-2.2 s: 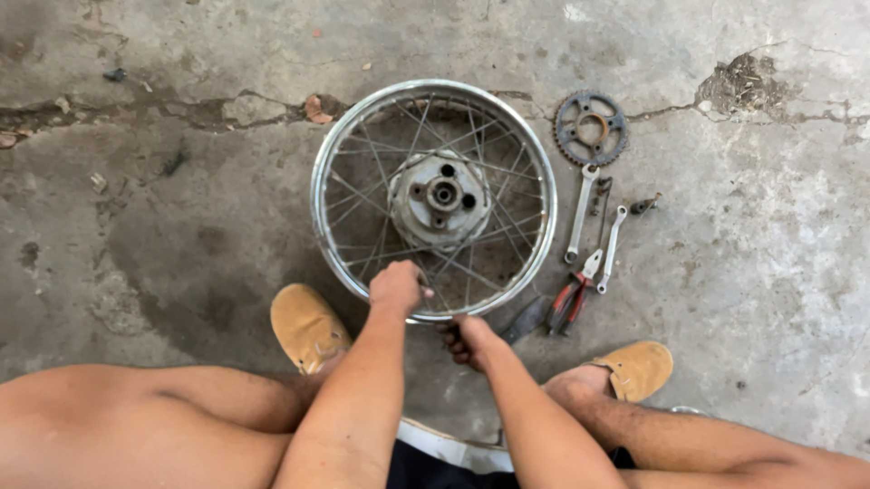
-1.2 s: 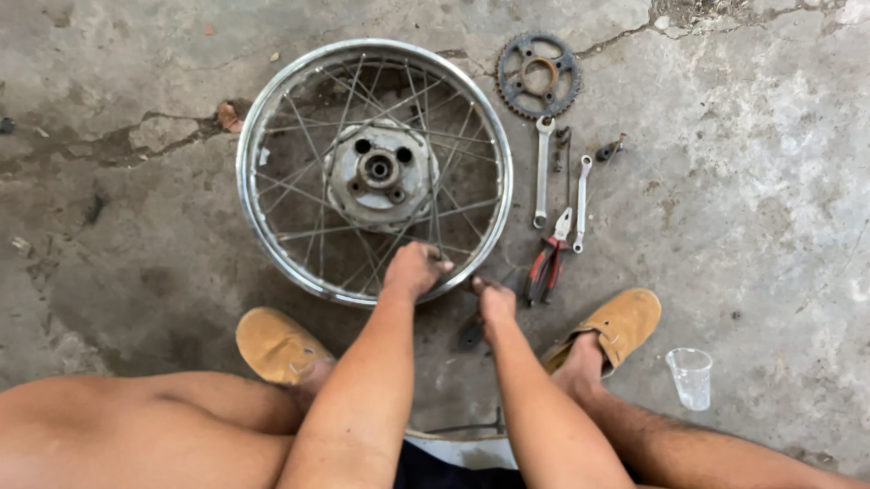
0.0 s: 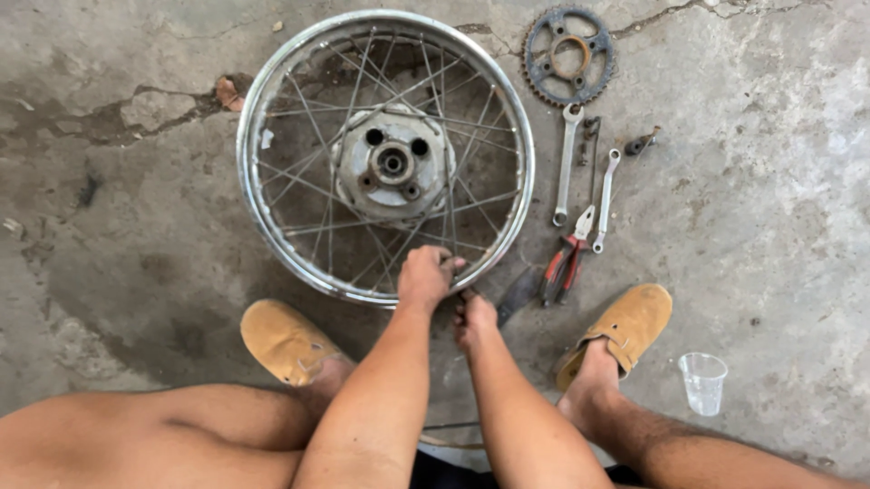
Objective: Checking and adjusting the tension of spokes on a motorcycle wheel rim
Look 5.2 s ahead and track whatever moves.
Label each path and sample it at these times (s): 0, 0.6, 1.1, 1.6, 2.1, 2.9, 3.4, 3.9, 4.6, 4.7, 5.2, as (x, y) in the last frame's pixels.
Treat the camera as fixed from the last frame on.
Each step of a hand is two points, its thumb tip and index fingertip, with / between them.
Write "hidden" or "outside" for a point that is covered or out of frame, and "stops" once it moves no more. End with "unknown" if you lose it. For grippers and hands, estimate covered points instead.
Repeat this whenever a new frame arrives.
left hand: (457, 263)/(454, 261) (455, 263)/(448, 275) (455, 262)/(444, 276) (458, 263)/(449, 278) (456, 265)/(448, 277) (454, 265)/(449, 277) (453, 263)/(449, 275) (457, 267)/(455, 269) (460, 268)/(457, 266) (461, 267)/(457, 268) (453, 233)/(448, 241)
right hand: (468, 291)/(468, 297) (470, 290)/(469, 298) (466, 289)/(467, 297) (467, 290)/(462, 295) (468, 291)/(468, 297) (473, 274)/(466, 292) (473, 276)/(466, 291) (473, 277)/(464, 291) (472, 271)/(469, 283) (472, 269)/(468, 282) (523, 220)/(521, 237)

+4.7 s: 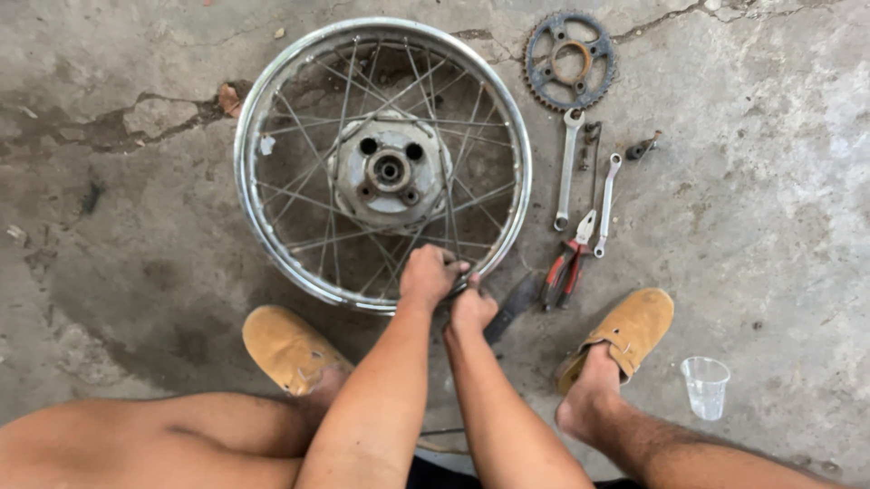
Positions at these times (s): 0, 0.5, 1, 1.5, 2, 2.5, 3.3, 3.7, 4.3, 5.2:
spoked motorcycle wheel: (385, 167) (402, 158) (402, 151) (389, 144) (369, 143) (369, 142) (370, 151) (372, 150) (371, 148) (365, 151)
left hand: (461, 268)/(457, 268) (453, 233)/(448, 242) (446, 261)/(438, 263) (456, 249)/(450, 252) (461, 222)/(454, 223) (461, 230)/(456, 229) (460, 236)/(460, 234) (462, 237)/(462, 235) (458, 238)/(463, 238) (458, 233)/(458, 231)
right hand: (472, 270)/(468, 283) (524, 221)/(522, 238) (458, 265)/(458, 284) (492, 239)/(495, 251) (467, 258)/(472, 258) (479, 257)/(485, 255) (472, 261)/(473, 270) (483, 265)/(482, 271) (475, 245)/(467, 253) (479, 240)/(480, 251)

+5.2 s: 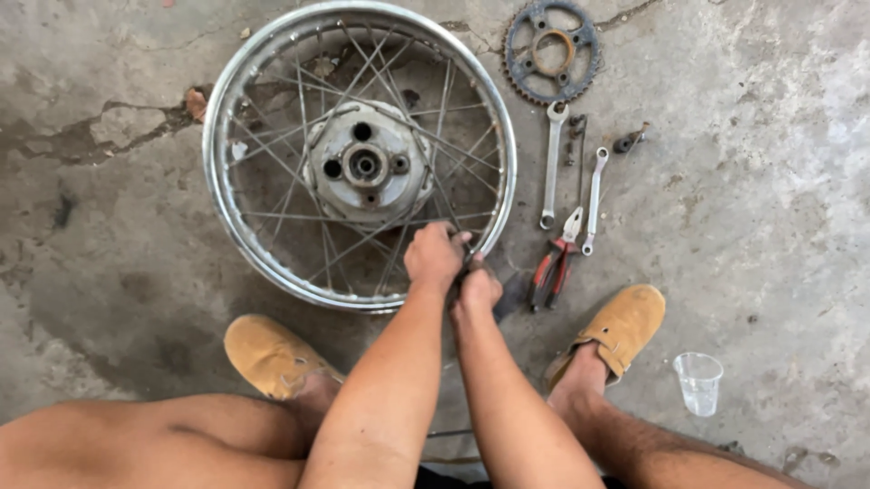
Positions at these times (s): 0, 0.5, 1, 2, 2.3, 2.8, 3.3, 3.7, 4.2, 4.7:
spoked motorcycle wheel: (362, 160) (388, 175) (381, 165) (380, 171) (381, 165) (384, 175) (380, 171) (380, 168) (387, 168) (391, 170)
left hand: (459, 239)/(459, 238) (446, 227)/(434, 234) (450, 257)/(447, 256) (455, 263)/(449, 258) (443, 239)/(439, 244) (445, 251)/(441, 262) (458, 260)/(451, 256) (455, 260)/(454, 255) stops
right hand: (480, 245)/(481, 256) (523, 210)/(526, 219) (484, 254)/(485, 260) (502, 265)/(494, 271) (459, 254)/(460, 248) (447, 284)/(450, 273) (482, 279)/(476, 285) (471, 276)/(471, 274) (478, 289)/(479, 287) (479, 290)/(474, 292)

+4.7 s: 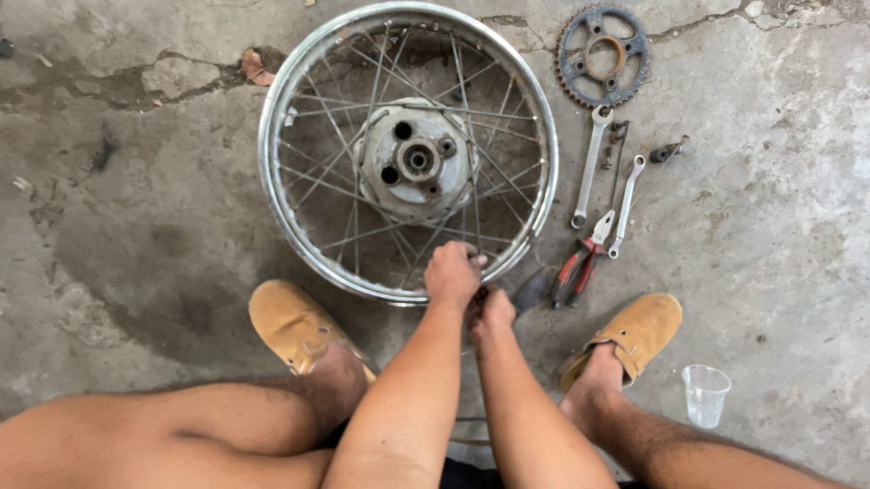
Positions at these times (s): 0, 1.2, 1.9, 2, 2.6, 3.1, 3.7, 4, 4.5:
spoked motorcycle wheel: (412, 156) (415, 155) (416, 159) (417, 159) (414, 153) (396, 167) stops
left hand: (475, 261)/(477, 255) (479, 260)/(482, 254) (490, 257)/(482, 255) (490, 257)/(483, 255) (485, 256)/(480, 252) (489, 255)/(483, 255) (442, 233)/(419, 224) (433, 213)/(401, 212) (385, 218)/(350, 218)
right hand: (487, 288)/(481, 290) (504, 256)/(490, 277) (501, 257)/(492, 283) (501, 257)/(491, 284) (496, 252)/(503, 264) (480, 269)/(489, 278) (515, 219)/(525, 222) (472, 198)/(491, 183) (448, 169)/(474, 157)

